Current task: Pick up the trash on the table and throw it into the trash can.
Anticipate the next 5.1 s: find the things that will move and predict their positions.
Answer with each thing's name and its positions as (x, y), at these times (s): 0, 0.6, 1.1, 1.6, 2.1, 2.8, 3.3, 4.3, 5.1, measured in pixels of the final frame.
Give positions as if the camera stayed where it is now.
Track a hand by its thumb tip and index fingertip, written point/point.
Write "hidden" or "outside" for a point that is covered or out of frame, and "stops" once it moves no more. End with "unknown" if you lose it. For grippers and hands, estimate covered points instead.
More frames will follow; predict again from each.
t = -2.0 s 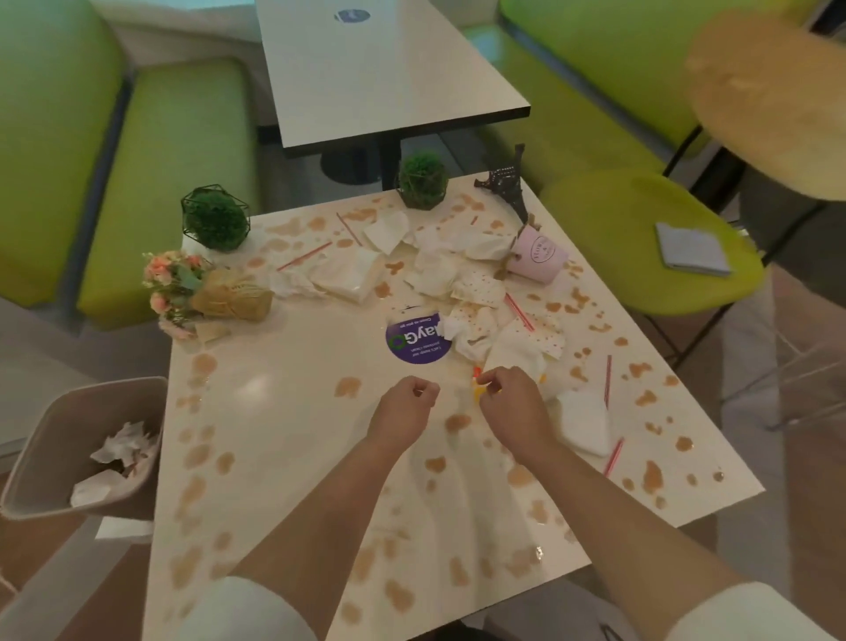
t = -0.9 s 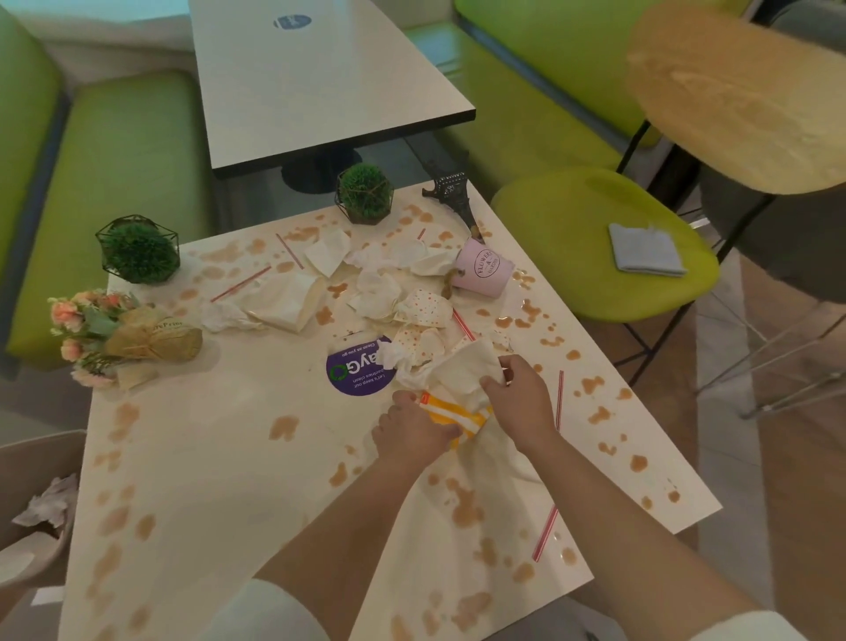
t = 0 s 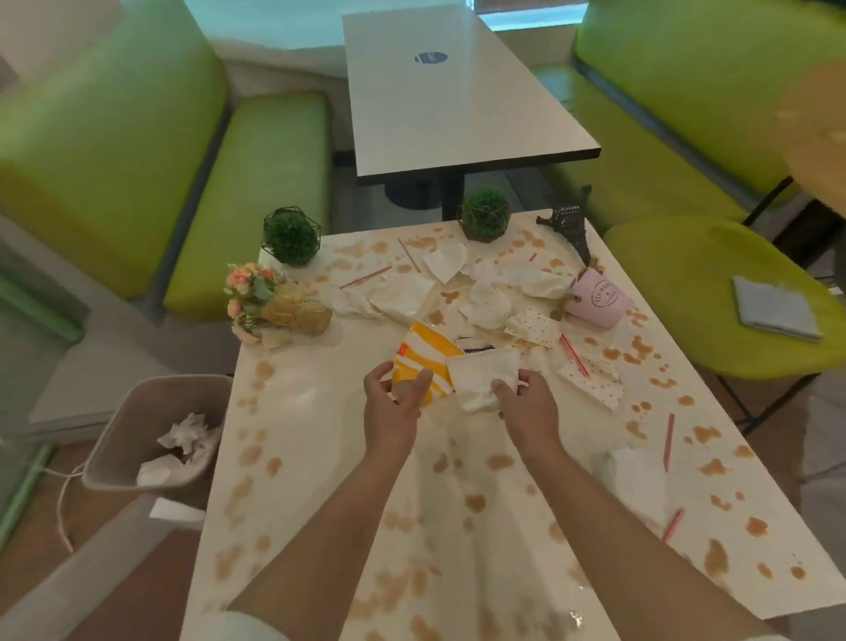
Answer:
yellow striped paper cup: (424, 361) (164, 415) (182, 437) stops
flattened white paper cup: (482, 378) (280, 402) (209, 407) stops
crumpled white tissue: (489, 386) (489, 386) (489, 386) (489, 386) (489, 386) (468, 415) (507, 414) (512, 429) (221, 427)
crushed white paper cup: (636, 482) (636, 482) (636, 482) (636, 482) (636, 482) (636, 482) (636, 482) (577, 443) (298, 412)
left hand: (429, 370)/(393, 364) (144, 412)/(108, 420) (116, 437)/(118, 441) (143, 411)/(151, 416) (296, 390)/(300, 396) (433, 408)/(435, 413) (523, 403)/(516, 405) (521, 418)/(512, 436) (212, 420)/(205, 421)
right hand: (496, 378)/(506, 372) (265, 400)/(279, 394) (174, 408)/(189, 396) (187, 405)/(192, 404) (338, 393)/(334, 402) (492, 427)/(484, 414) (525, 415)/(538, 410) (579, 440)/(584, 446) (307, 402)/(307, 404)

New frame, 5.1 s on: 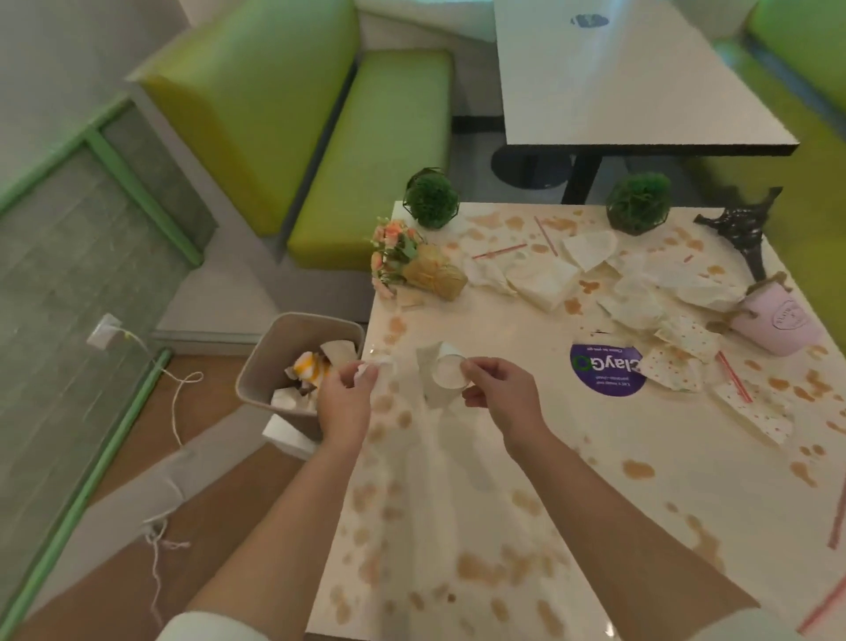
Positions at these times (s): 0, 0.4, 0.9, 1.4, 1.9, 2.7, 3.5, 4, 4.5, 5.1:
crumpled white tissue: (374, 371) (311, 374) (307, 394) hidden hidden hidden hidden hidden hidden hidden
crushed white paper cup: (443, 373) (349, 355) (331, 382) stops
red straw: (822, 607) (822, 607) (822, 607) (822, 607) (822, 607) (770, 566) (777, 491) (746, 472) (681, 444) (420, 374)
red straw: (838, 515) (838, 515) (838, 515) (838, 515) (838, 515) (838, 515) (838, 515) (832, 504) (774, 455) (482, 388)
left hand: (372, 363)/(362, 363) (296, 355)/(282, 359) (294, 342)/(299, 348) (452, 348)/(450, 356) (679, 435)/(669, 443) (781, 549)/(781, 547) (799, 486)/(804, 512) (774, 473)/(769, 478) (696, 445)/(696, 446) (423, 379)/(417, 371)
right hand: (467, 366)/(465, 368) (359, 343)/(360, 345) (341, 348)/(337, 348) (491, 357)/(485, 355) (737, 467)/(726, 469) outside/(837, 585) (824, 519)/(837, 534) outside (782, 478)/(788, 493) (487, 402)/(484, 391)

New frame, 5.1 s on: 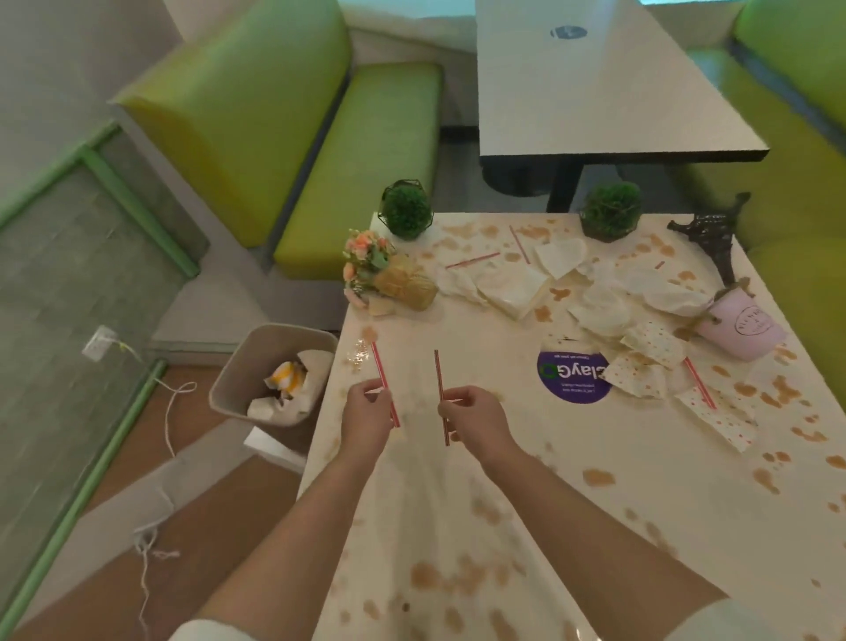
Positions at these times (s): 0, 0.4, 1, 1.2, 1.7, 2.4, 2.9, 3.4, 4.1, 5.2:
red straw: (385, 383) (269, 365) hidden hidden hidden hidden hidden hidden hidden hidden
red straw: (442, 397) (335, 379) hidden hidden hidden hidden hidden hidden hidden hidden
crushed polka-dot paper cup: (637, 375) (637, 375) (637, 375) (637, 375) (637, 375) (629, 372) (605, 368) (542, 359) (318, 351) (270, 396)
red straw: (699, 383) (699, 383) (699, 383) (699, 383) (699, 383) (692, 368) (696, 360) (630, 354) (393, 361) hidden
left hand: (383, 388)/(379, 380) (265, 372)/(269, 370) (292, 358)/(297, 365) (364, 344)/(368, 354) (558, 349)/(554, 356) (658, 374)/(598, 352) (634, 375)/(594, 352) (570, 349)/(532, 333) (330, 335)/(294, 341) (274, 356)/(276, 362)
right hand: (442, 410)/(441, 399) (330, 383)/(332, 377) (326, 364)/(324, 360) (401, 354)/(396, 350) (607, 363)/(604, 361) (697, 375)/(707, 375) (707, 371)/(707, 381) (622, 362)/(628, 357) (388, 378)/(395, 365) (309, 359)/(308, 361)

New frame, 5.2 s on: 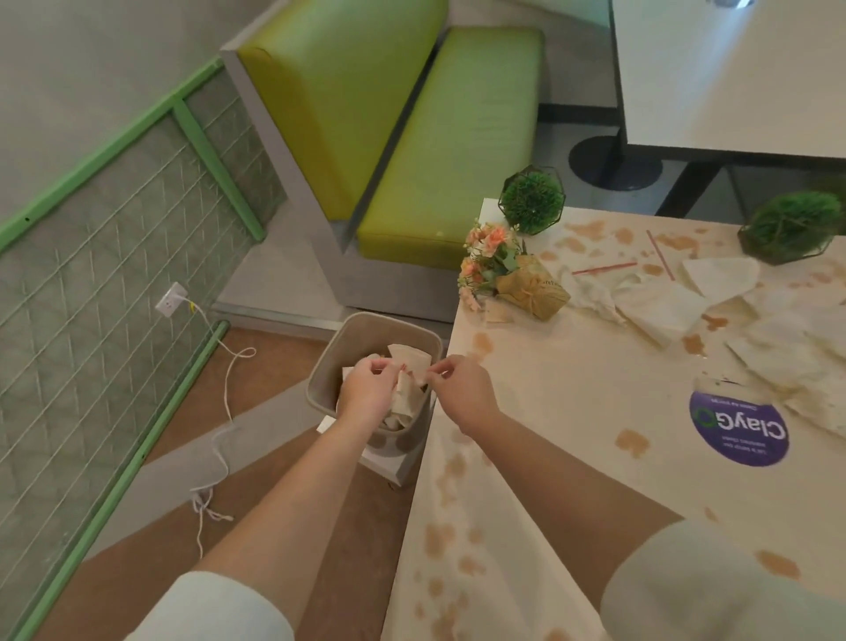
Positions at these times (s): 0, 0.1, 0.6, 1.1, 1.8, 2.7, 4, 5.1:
crumpled white tissue: (594, 296) (594, 296) (594, 296) (589, 294) (583, 324) (582, 310) (567, 289) (394, 412)
red straw: (604, 267) (604, 267) (604, 267) (604, 267) (604, 267) (601, 300) (603, 234) (394, 378)
left hand: (393, 359)/(394, 367) (415, 356)/(417, 361) (557, 332)/(552, 339) (584, 306)/(579, 310) (592, 325)/(586, 321) (589, 305)/(585, 291) (590, 285)/(562, 274) (371, 356)/(373, 357)
right hand: (433, 370)/(430, 371) (463, 361)/(462, 365) (616, 340)/(606, 345) (626, 311)/(611, 291) (608, 342)/(599, 341) (615, 260)/(610, 265) (613, 242)/(616, 250) (408, 369)/(398, 373)

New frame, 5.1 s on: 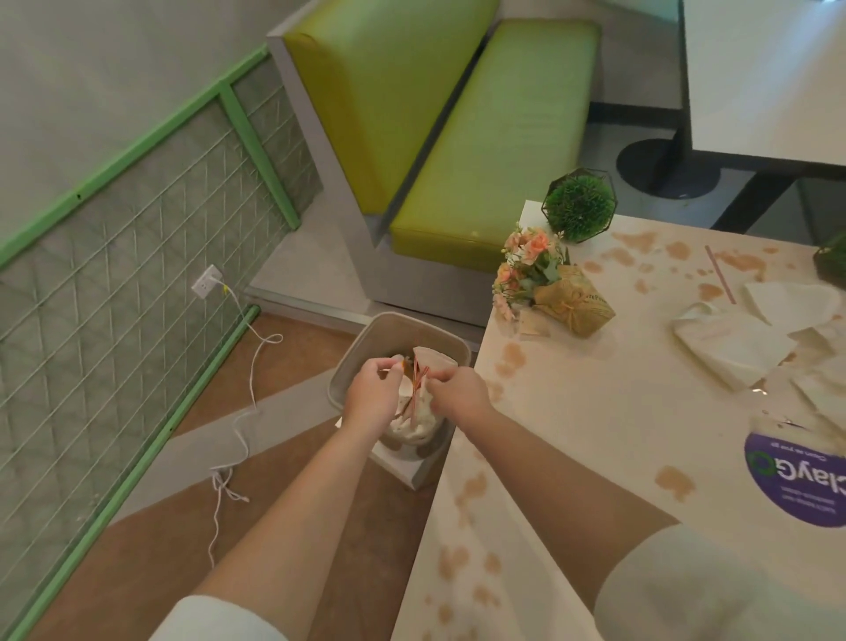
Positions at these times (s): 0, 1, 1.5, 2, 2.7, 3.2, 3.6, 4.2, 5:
white paper bag: (732, 345) (732, 345) (727, 341) (688, 344) (472, 363) (398, 359) (394, 372) stops
left hand: (395, 361)/(398, 362) (686, 364)/(664, 356) (739, 337)/(671, 310) (704, 354)/(652, 303) (472, 378)/(438, 347) (374, 381)/(366, 363) (426, 362)/(430, 358) (711, 413)/(706, 412) outside
right hand: (433, 378)/(422, 381) (756, 357)/(742, 353) (768, 348)/(778, 330) (727, 355)/(740, 339) (505, 377)/(515, 364) (424, 364)/(434, 364) (470, 371)/(466, 373) (771, 439)/(755, 446) outside

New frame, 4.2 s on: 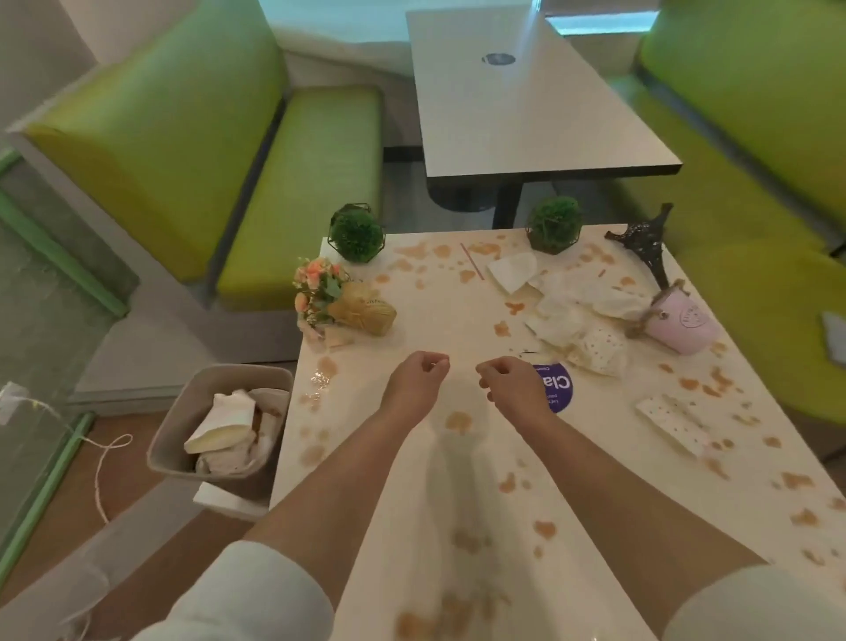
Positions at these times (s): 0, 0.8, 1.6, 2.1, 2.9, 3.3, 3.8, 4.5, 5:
flattened polka-dot paper cup: (674, 424) (663, 418) (599, 374) (525, 366) (443, 368) (286, 403) (179, 427) (208, 421) (198, 410)
small white paper scrap: hidden (632, 365) (596, 358) (577, 355) (488, 355) (339, 382) (289, 395) (228, 411) hidden
left hand: (445, 359)/(447, 360) (630, 401)/(621, 400) (598, 377)/(578, 368) (520, 361)/(503, 354) (437, 370)/(415, 356) (279, 410)/(260, 398) (167, 442)/(150, 424) (191, 440)/(194, 422) (232, 403)/(236, 402)
right hand: (484, 364)/(479, 372) (695, 418)/(694, 389) (631, 374)/(629, 366) (581, 359)/(578, 332) (490, 352)/(491, 348) (341, 390)/(345, 379) (256, 391)/(265, 376) (241, 415)/(235, 407) (275, 394)/(271, 395)

